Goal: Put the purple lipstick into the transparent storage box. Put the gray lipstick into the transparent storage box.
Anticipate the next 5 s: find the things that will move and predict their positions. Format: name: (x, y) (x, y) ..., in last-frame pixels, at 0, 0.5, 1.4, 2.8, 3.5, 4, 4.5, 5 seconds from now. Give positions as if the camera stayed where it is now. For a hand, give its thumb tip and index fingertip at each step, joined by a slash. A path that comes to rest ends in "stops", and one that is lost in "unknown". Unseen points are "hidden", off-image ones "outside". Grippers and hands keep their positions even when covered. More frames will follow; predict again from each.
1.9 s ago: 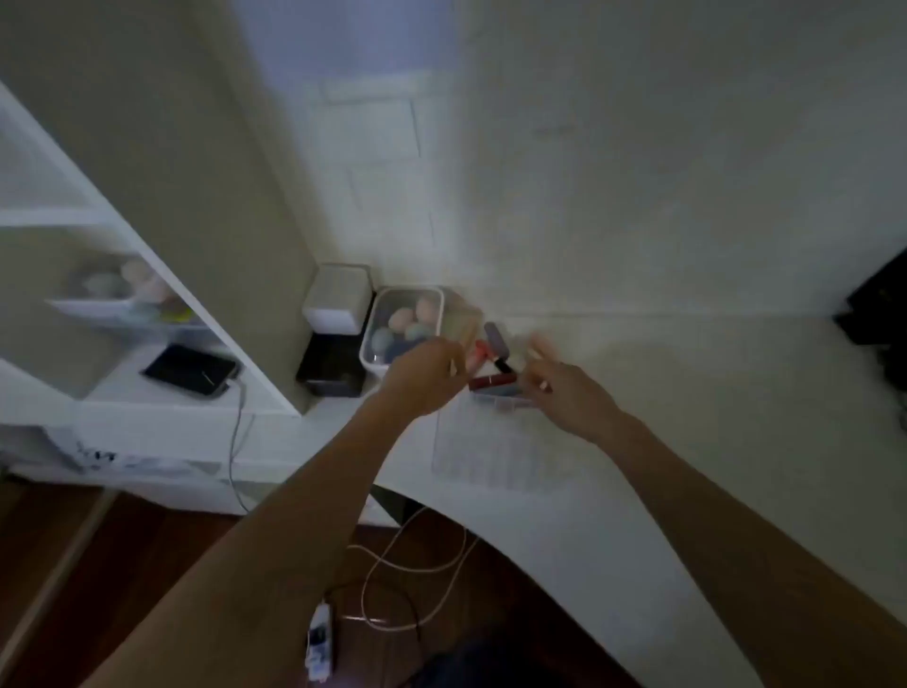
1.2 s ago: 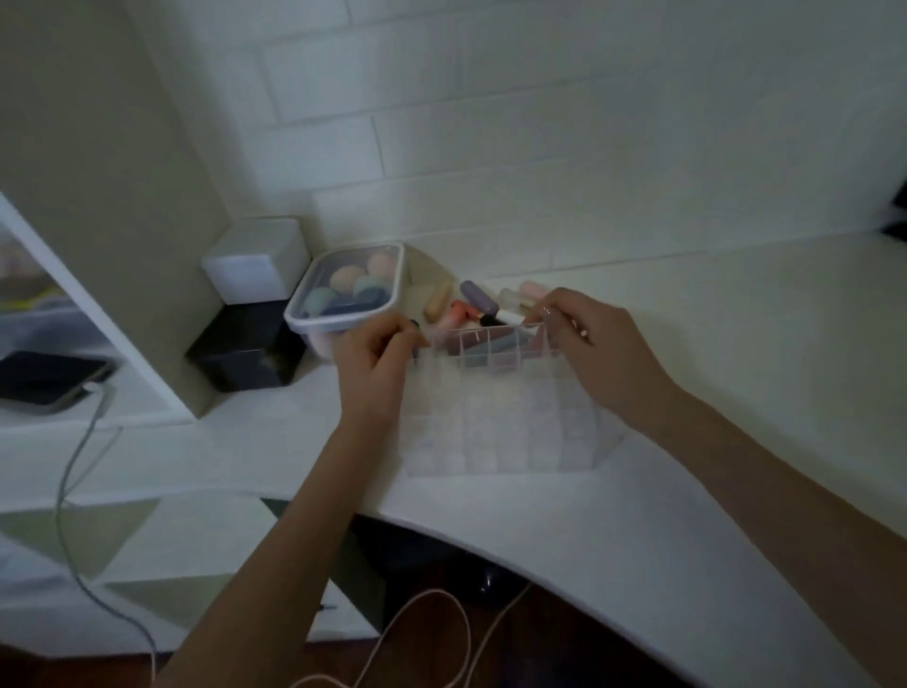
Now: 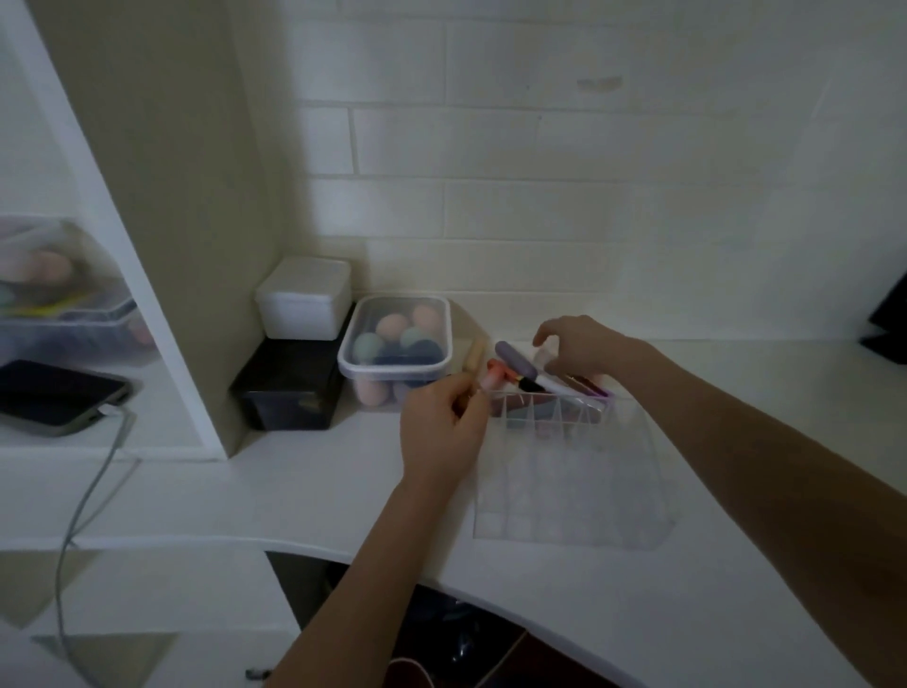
purple metallic lipstick: (588, 386) (556, 338) (471, 347) (513, 378) stops
gray lipstick: (516, 360) (516, 360) (516, 360) (516, 360) (516, 360) (526, 337) (549, 332) (525, 367)
left hand: (487, 387)/(470, 416) (494, 390)/(495, 398) (459, 360)/(448, 333) (488, 400)/(519, 396) (487, 400)/(513, 407) (484, 393)/(519, 391) (482, 394)/(515, 395) (484, 394)/(502, 403)
right hand: (544, 364)/(536, 347) (549, 307)/(543, 278) (486, 365)/(446, 317) (616, 334)/(609, 313) (523, 363)/(525, 355) (551, 328)/(539, 316) (581, 313)/(561, 293) (544, 345)/(542, 330)

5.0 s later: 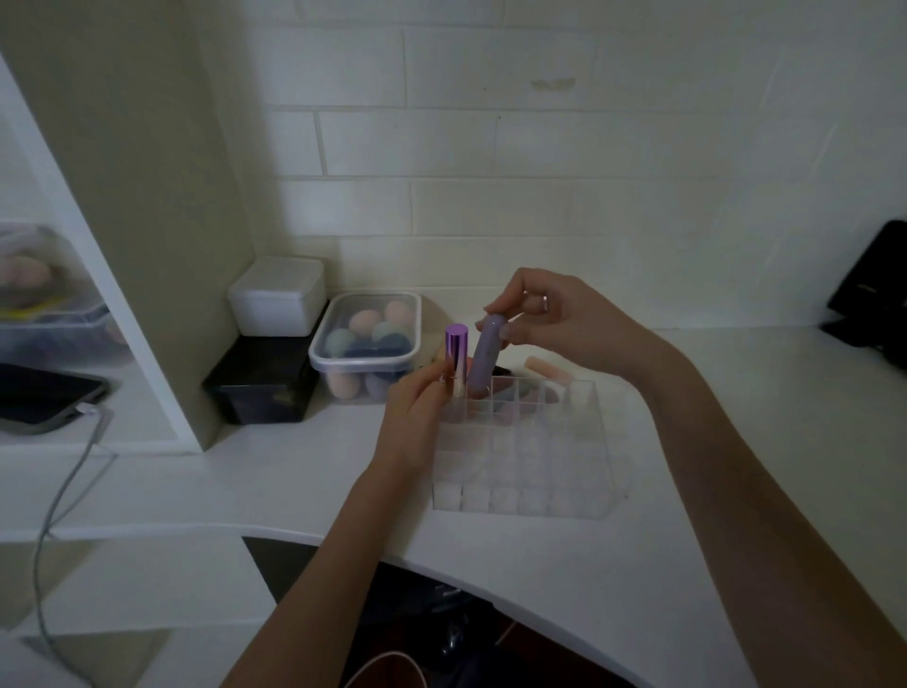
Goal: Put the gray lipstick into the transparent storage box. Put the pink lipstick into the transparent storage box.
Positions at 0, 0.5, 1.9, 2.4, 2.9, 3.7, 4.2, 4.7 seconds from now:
transparent storage box: (524, 450) (523, 453) (523, 459) (523, 460) (522, 459) (522, 459) (517, 470) (517, 470)
gray lipstick: (485, 355) (476, 393) stops
mauve pink lipstick: hidden (533, 399) (533, 323) (526, 337) (517, 359) (494, 399) stops
left hand: (447, 381)/(467, 390) (442, 373)/(468, 389) (444, 377)/(462, 377) (441, 375)/(463, 376) (441, 374)/(459, 378) (447, 364)/(460, 379) (438, 385)/(455, 409) (440, 374)/(460, 384)
right hand: (501, 333)/(499, 318) (506, 336)/(499, 329) (556, 295)/(534, 275) (534, 304)/(522, 294) (517, 316)/(535, 315) (509, 385)/(504, 366) (531, 377)/(530, 373) (529, 408)/(526, 405)

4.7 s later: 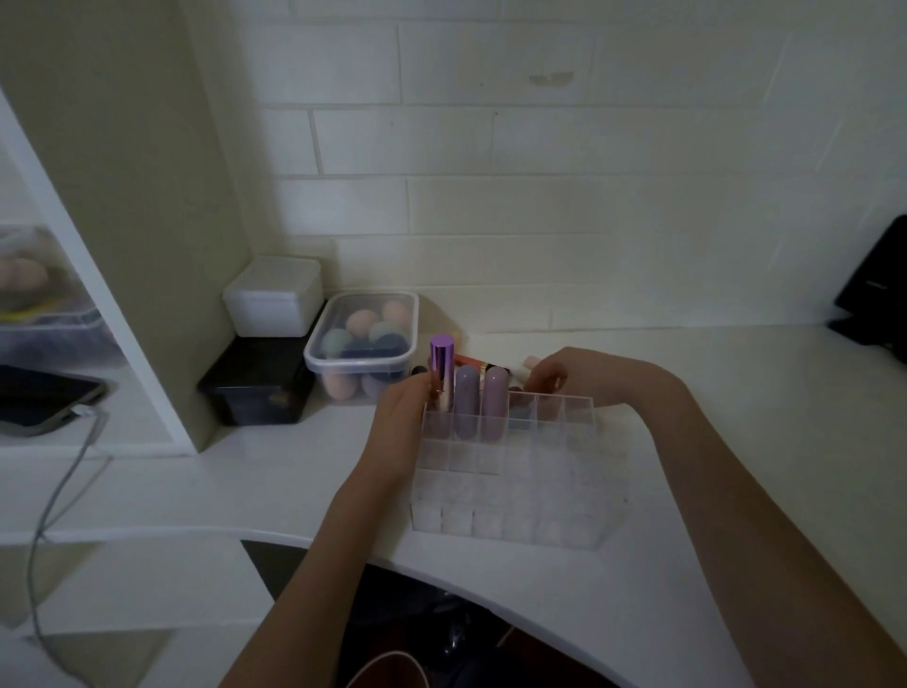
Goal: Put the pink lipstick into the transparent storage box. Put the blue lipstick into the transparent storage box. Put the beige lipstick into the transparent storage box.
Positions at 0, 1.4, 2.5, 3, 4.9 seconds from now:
transparent storage box: (513, 472) (511, 474) (500, 476) (500, 472) (493, 474)
beige lipstick: hidden hidden hidden (518, 311) (533, 411)
left hand: (436, 375)/(457, 385) (435, 374)/(456, 388) (420, 398)/(435, 403) (410, 398)/(421, 414) (420, 408)/(433, 402)
right hand: (528, 409)/(525, 405) (528, 390)/(517, 374) (450, 368)/(442, 360) (547, 282)/(527, 282) (569, 425)/(548, 365)

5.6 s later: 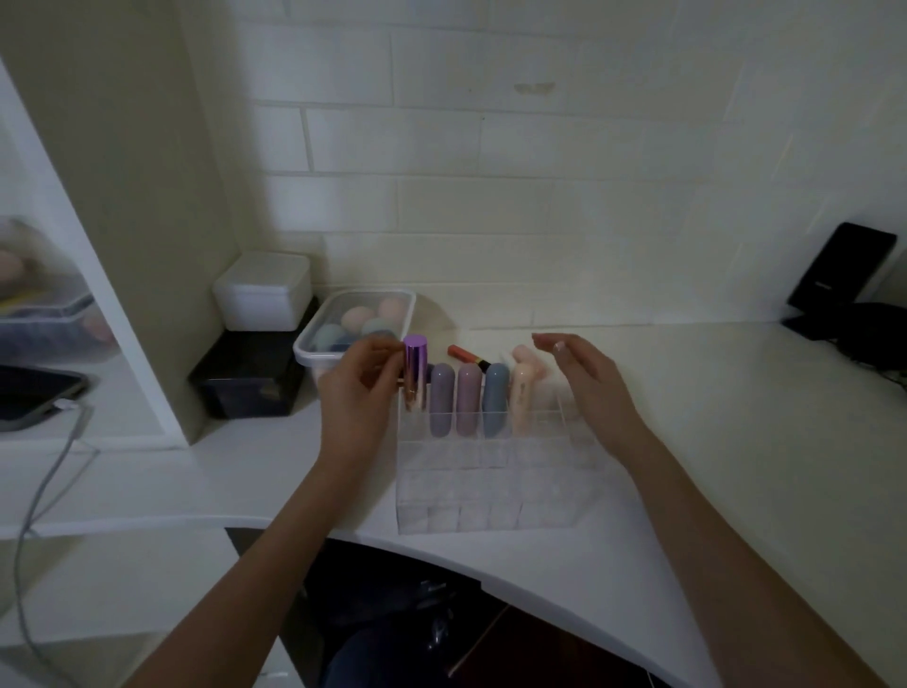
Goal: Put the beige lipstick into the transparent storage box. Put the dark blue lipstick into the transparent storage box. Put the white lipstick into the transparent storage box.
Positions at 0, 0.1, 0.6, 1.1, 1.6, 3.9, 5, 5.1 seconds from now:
transparent storage box: (490, 462) (490, 462) (490, 462) (490, 462) (485, 463) (472, 480) stops
dark blue lipstick: (398, 372) (397, 371) (434, 306) (458, 302) (562, 365) (541, 411) stops
white lipstick: hidden hidden hidden hidden hidden (464, 363) (510, 353) (517, 342)
left hand: (399, 359)/(408, 348) (394, 353)/(400, 348) (406, 312)/(390, 290) (403, 313)/(403, 290) (402, 383)/(430, 384) (398, 430)/(407, 415) stops
right hand: (554, 344)/(533, 337) (557, 331)/(536, 326) (450, 280)/(438, 284) (475, 280)/(475, 264) (570, 352)/(573, 328) (459, 375)/(450, 374) (499, 350)/(494, 332) (505, 342)/(501, 318)

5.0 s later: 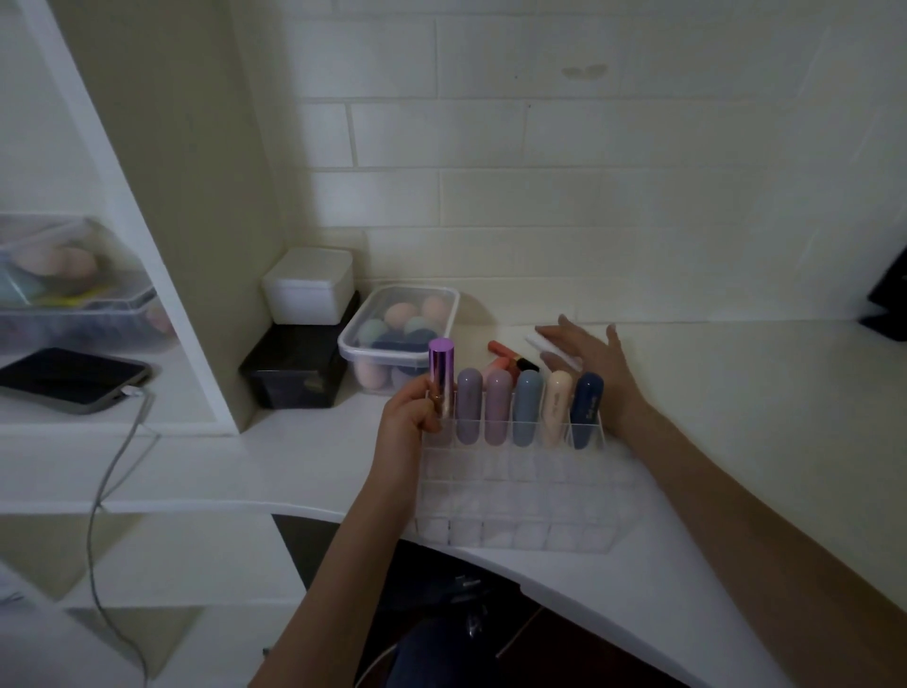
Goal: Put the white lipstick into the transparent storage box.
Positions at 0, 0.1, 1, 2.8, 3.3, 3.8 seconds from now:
white lipstick: (553, 350) (560, 339) (522, 337) (432, 420) stops
left hand: (436, 428)/(447, 407) (437, 426)/(443, 412) (441, 415)/(454, 396) (438, 395)/(463, 399) (440, 390)/(473, 405) (445, 385)/(477, 404)
right hand: (541, 347)/(535, 328) (548, 338)/(544, 313) (522, 348)/(514, 338) (587, 384)/(596, 335) unknown

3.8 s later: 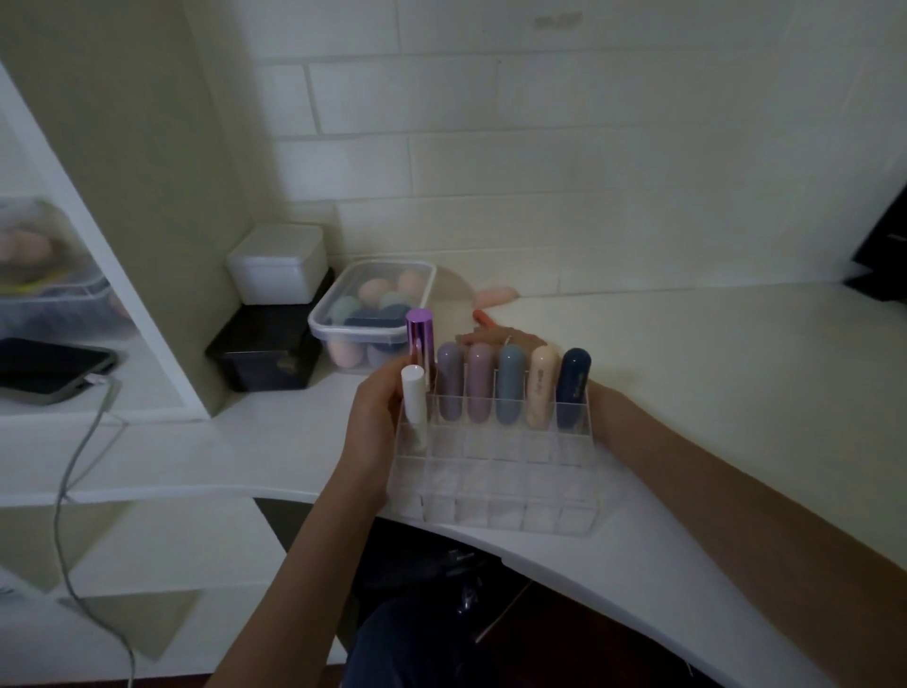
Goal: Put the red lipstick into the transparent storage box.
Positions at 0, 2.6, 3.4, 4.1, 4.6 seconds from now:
transparent storage box: (493, 460) (451, 427) (455, 429) (456, 435) (448, 447)
red lipstick with black cap: (485, 319) hidden (510, 278) (417, 340) (404, 400)
left hand: (417, 360)/(449, 378) (366, 353)/(397, 356) (372, 350)/(404, 356) (375, 360)/(407, 363) (371, 356)/(409, 364)
right hand: (491, 370)/(478, 371) (501, 289)/(486, 289) (516, 266)/(520, 255) (415, 315)/(413, 296) (387, 372)/(400, 371)

